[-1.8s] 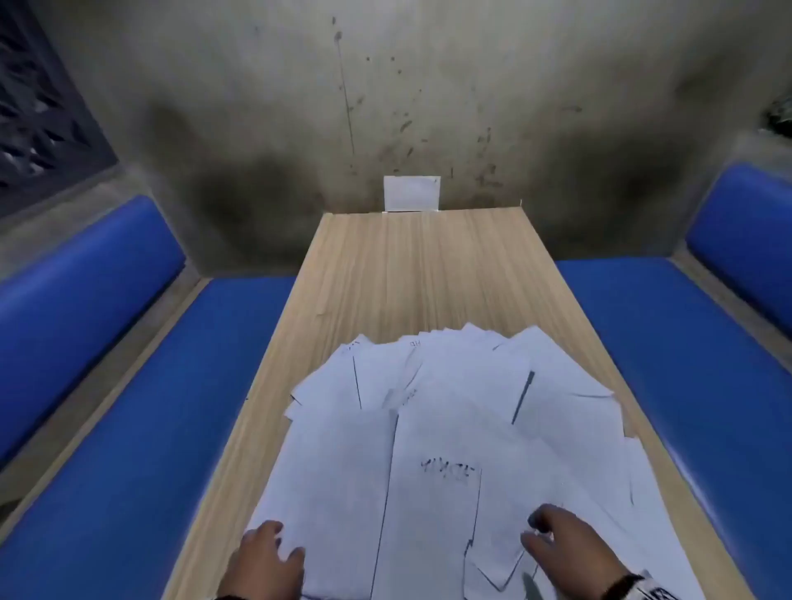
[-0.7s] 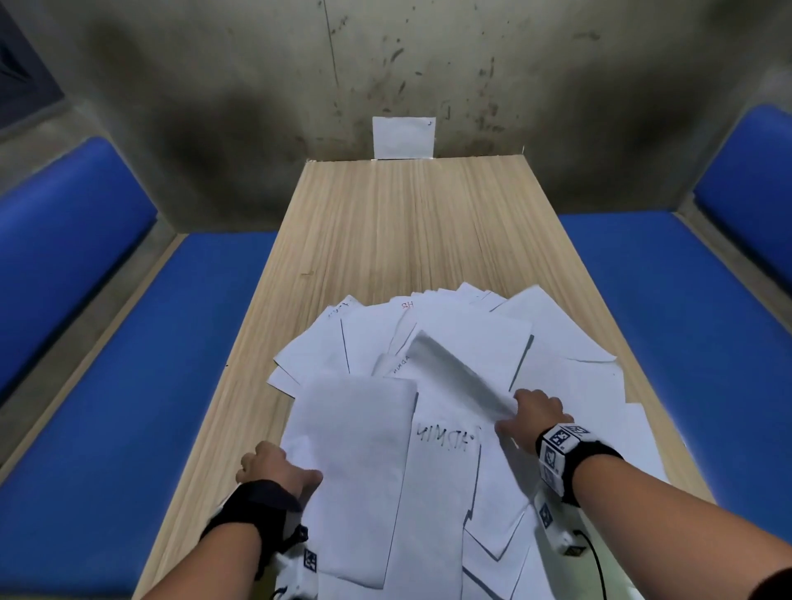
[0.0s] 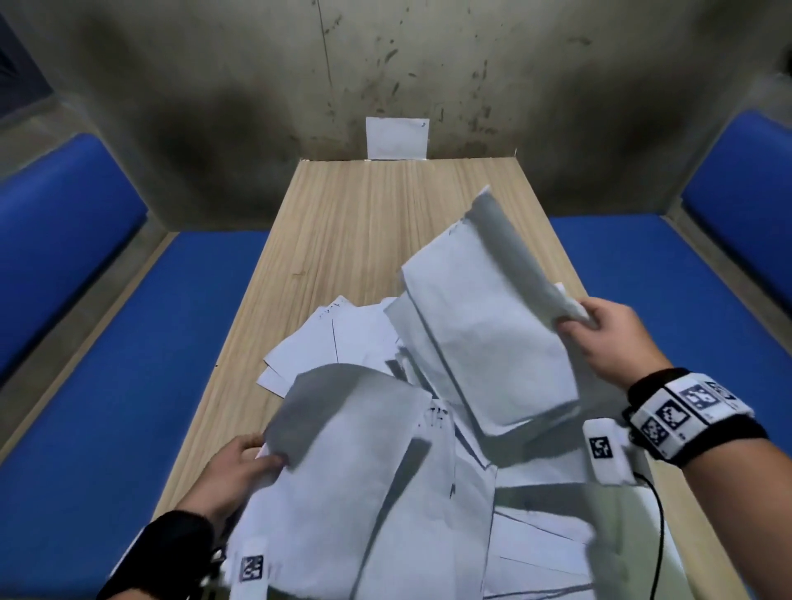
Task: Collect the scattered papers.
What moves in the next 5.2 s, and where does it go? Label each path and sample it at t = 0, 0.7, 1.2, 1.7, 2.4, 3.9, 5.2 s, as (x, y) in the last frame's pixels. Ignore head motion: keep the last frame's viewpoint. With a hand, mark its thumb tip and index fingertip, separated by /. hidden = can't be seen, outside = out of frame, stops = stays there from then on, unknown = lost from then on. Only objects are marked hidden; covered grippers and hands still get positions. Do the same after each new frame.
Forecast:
stack of white papers: (346, 482) (384, 504) (394, 501) (403, 503) (404, 492) (343, 505) (341, 498)
few creased white sheets: (489, 324) (568, 226) (551, 220) (486, 443) (494, 476) hidden hidden
small bunch of white sheets: hidden hidden hidden hidden hidden (449, 426) (451, 381)
left hand: (289, 462)/(283, 450) (354, 524)/(300, 497) (352, 506)/(346, 506) (362, 489)/(379, 492) (340, 491)/(339, 508) (281, 511)/(281, 498) (276, 512)/(274, 503)
right hand: (559, 322)/(561, 326) (646, 274)/(635, 261) (627, 262)/(616, 248) (546, 485)/(544, 476) (542, 455)/(539, 450) (448, 372)/(450, 372) (477, 341)/(481, 346)

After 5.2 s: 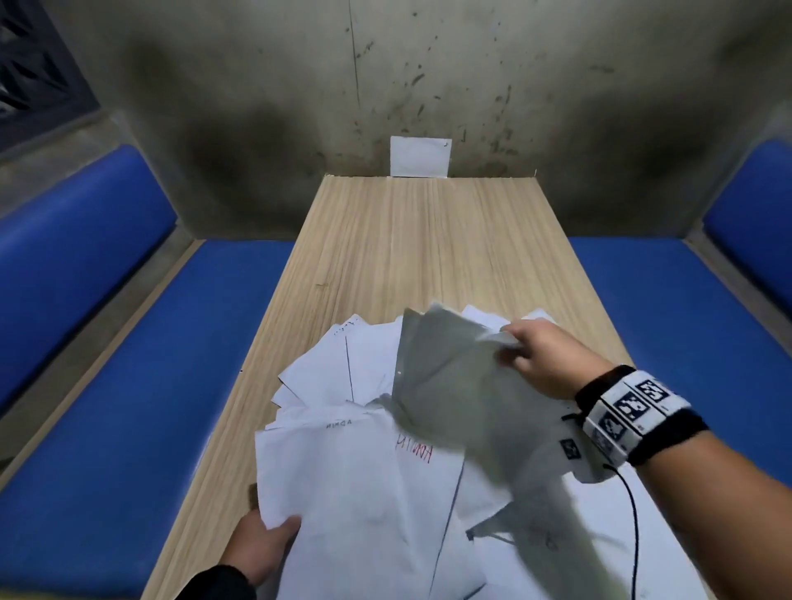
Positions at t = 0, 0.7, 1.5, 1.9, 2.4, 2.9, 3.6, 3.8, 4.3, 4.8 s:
stack of white papers: (361, 507) (373, 525) (384, 508) (381, 506) (378, 497) (370, 502) (356, 500) (363, 502) (359, 501) (353, 510)
small bunch of white sheets: (476, 396) (437, 503) hidden hidden hidden hidden hidden hidden hidden hidden
left hand: (299, 517)/(296, 509) (342, 495)/(342, 500) (336, 503)/(351, 503) (312, 477)/(306, 484) (315, 459)/(329, 459) (321, 464)/(327, 473) (288, 467)/(302, 470) (307, 469)/(309, 470) (287, 477)/(300, 481) (310, 485)/(311, 488)
right hand: (503, 357)/(507, 363) (433, 415)/(438, 415) (458, 439)/(462, 446) (468, 447)/(467, 477) (440, 404)/(441, 435) (434, 415)/(437, 430) (450, 461)/(448, 478) (440, 443)/(450, 463) (468, 378)/(468, 404) (480, 457)/(478, 459)

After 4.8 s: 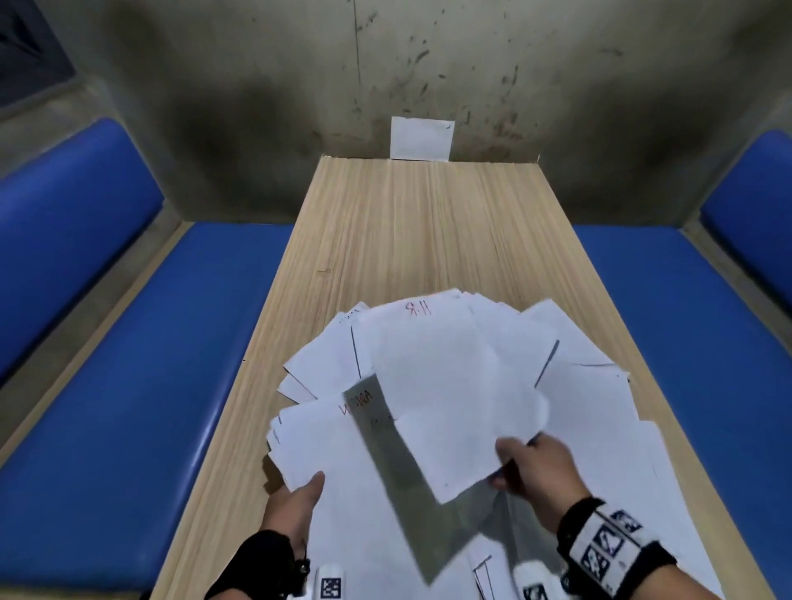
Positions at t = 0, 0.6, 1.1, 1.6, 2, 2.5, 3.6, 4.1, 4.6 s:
stack of white papers: (365, 501) (386, 492) (353, 502) (342, 510) (337, 504) (345, 509) (360, 521) (364, 523) (385, 521)
white sheet marked H.R: (448, 390) (402, 486) hidden hidden hidden hidden hidden hidden hidden
thick bunch of papers marked ADMIN: (514, 346) (514, 346) (514, 346) (475, 373) (446, 380) (530, 412) (567, 453) (602, 414) (460, 551)
left hand: (322, 477)/(321, 479) (332, 480)/(329, 478) (313, 496)/(307, 488) (292, 514)/(292, 507) (296, 514)/(297, 503) (297, 516)/(300, 511) (314, 515)/(309, 514) (316, 505)/(315, 514) (304, 474)/(320, 485)
right hand: (500, 448)/(498, 451) (458, 459)/(475, 480) (478, 411)/(494, 417) (527, 397)/(529, 400) (464, 413)/(483, 409) (574, 414)/(577, 425) (564, 447)/(571, 449) (558, 375)/(554, 372) (469, 469)/(457, 468)

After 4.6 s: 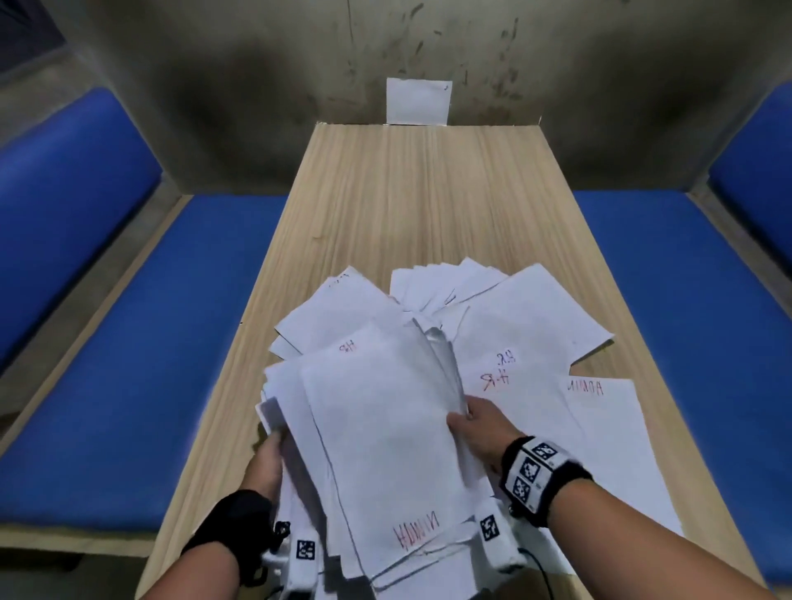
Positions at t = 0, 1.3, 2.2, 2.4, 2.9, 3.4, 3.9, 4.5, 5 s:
bunch of papers marked H-R: (538, 421) (521, 454) (552, 423) (559, 446) (561, 355) (392, 440) hidden hidden hidden
white sheets marked ADMIN: (507, 334) (507, 334) (507, 334) (507, 334) (507, 334) (507, 334) (507, 334) (465, 367) (460, 340)
left hand: (296, 423)/(313, 434) (317, 443)/(315, 434) (315, 445)/(312, 435) (315, 446)/(312, 436) (313, 447)/(312, 437) (305, 437)/(313, 438) (312, 462)/(308, 453) stops
right hand: (452, 418)/(440, 418) (541, 435)/(589, 420) (605, 404)/(615, 418) (612, 444)/(629, 452) (599, 351)/(598, 328) (446, 426)/(437, 406) (506, 408)/(557, 419) (501, 417)/(503, 412) (517, 313)/(511, 318)

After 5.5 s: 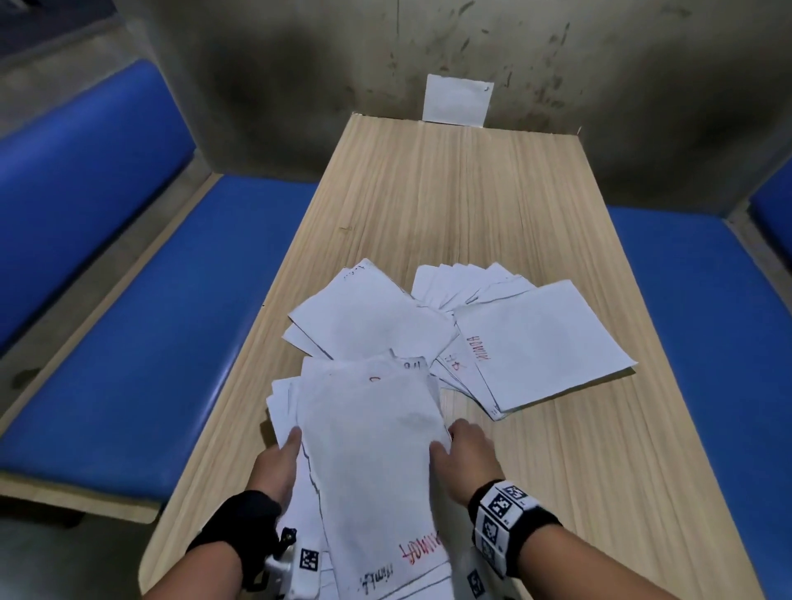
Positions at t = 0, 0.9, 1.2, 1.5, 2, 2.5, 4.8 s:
small pile of white sheets: (365, 315) (365, 315) (365, 315) (365, 315) (357, 313) (365, 290) hidden
fanned white sheets marked ADMIN: (538, 344) (538, 344) (538, 344) (538, 344) (538, 344) (538, 344) (497, 316)
left hand: (300, 426)/(308, 442) (300, 460)/(307, 458) (303, 452)/(323, 473) (326, 478)/(323, 466) (316, 472)/(318, 456) (315, 474)/(317, 459) (331, 464)/(330, 456)
right hand: (437, 438)/(447, 440) (453, 474)/(460, 484) (454, 491)/(458, 505) (455, 452)/(462, 468) (419, 333)/(440, 316) (423, 286)/(432, 295) (508, 345)/(511, 354)

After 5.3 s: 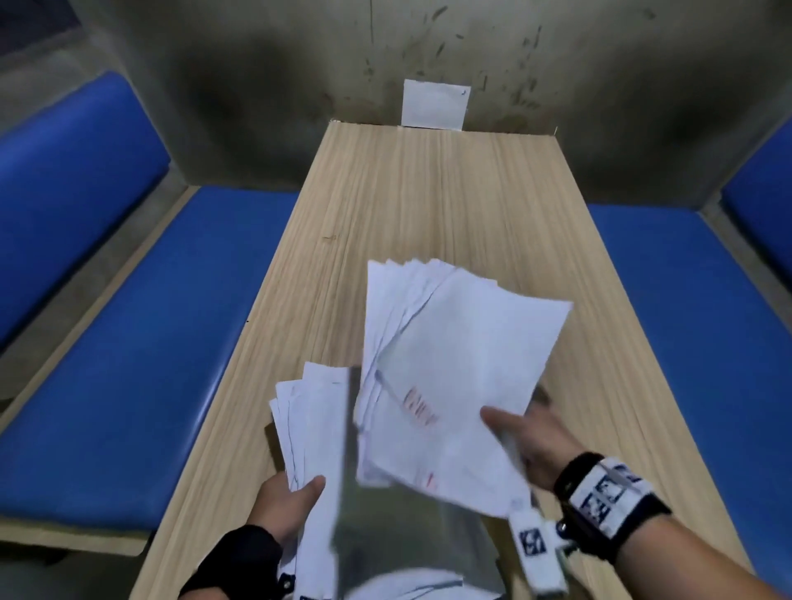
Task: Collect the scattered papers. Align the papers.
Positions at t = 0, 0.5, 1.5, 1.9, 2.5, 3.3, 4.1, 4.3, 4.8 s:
stack of white papers: (371, 489) (384, 484) (388, 480) (356, 469) (357, 467) (374, 479) (374, 476) (393, 489) (394, 466)
fanned white sheets marked ADMIN: (458, 384) (410, 448) (407, 480) hidden hidden hidden hidden hidden hidden
few white sheets with red initials: (420, 284) (420, 284) (420, 284) (420, 284) (426, 296) (394, 492) (538, 377) (430, 442) (405, 465)
left hand: (323, 478)/(323, 471) (325, 471)/(324, 471) (316, 445)/(324, 456) (314, 474)/(311, 470) (314, 470)/(311, 467) (320, 449)/(311, 451) (331, 480)/(314, 465) (343, 468)/(335, 457) (355, 466)/(349, 450)
right hand: (482, 417)/(471, 402) (463, 440)/(455, 447) (472, 446)/(467, 464) (465, 389)/(474, 403) (458, 345)/(463, 350) (435, 488)/(456, 492) (569, 342)/(570, 356) (502, 426)/(505, 441) (469, 481)/(482, 492)

